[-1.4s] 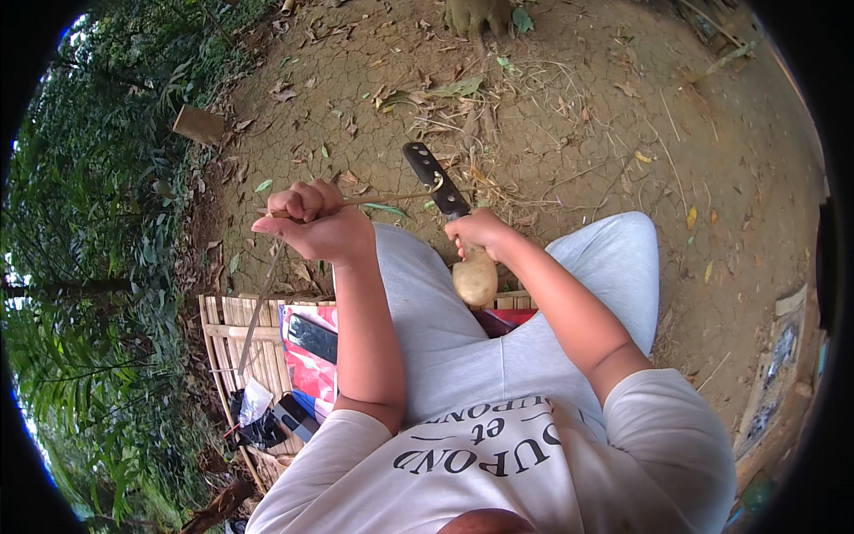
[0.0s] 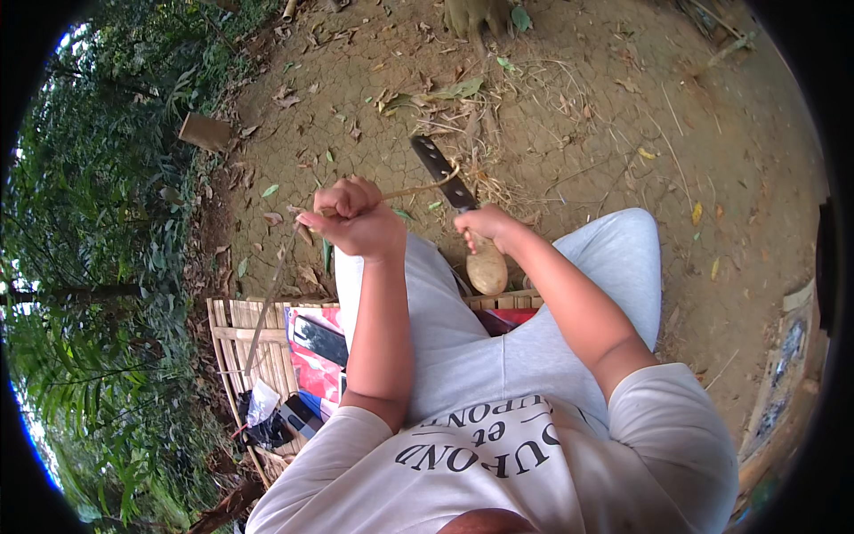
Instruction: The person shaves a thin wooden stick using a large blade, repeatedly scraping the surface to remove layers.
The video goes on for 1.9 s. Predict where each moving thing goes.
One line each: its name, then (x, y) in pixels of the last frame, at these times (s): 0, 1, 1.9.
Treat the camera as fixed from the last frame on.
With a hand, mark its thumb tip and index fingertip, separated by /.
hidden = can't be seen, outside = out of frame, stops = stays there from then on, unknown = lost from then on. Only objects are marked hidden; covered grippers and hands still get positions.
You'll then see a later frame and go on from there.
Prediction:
large blade with wooden handle: (464, 210) (480, 218) (479, 214)
right hand: (459, 231)/(463, 232) (461, 218)/(473, 218) (462, 210)/(474, 212)

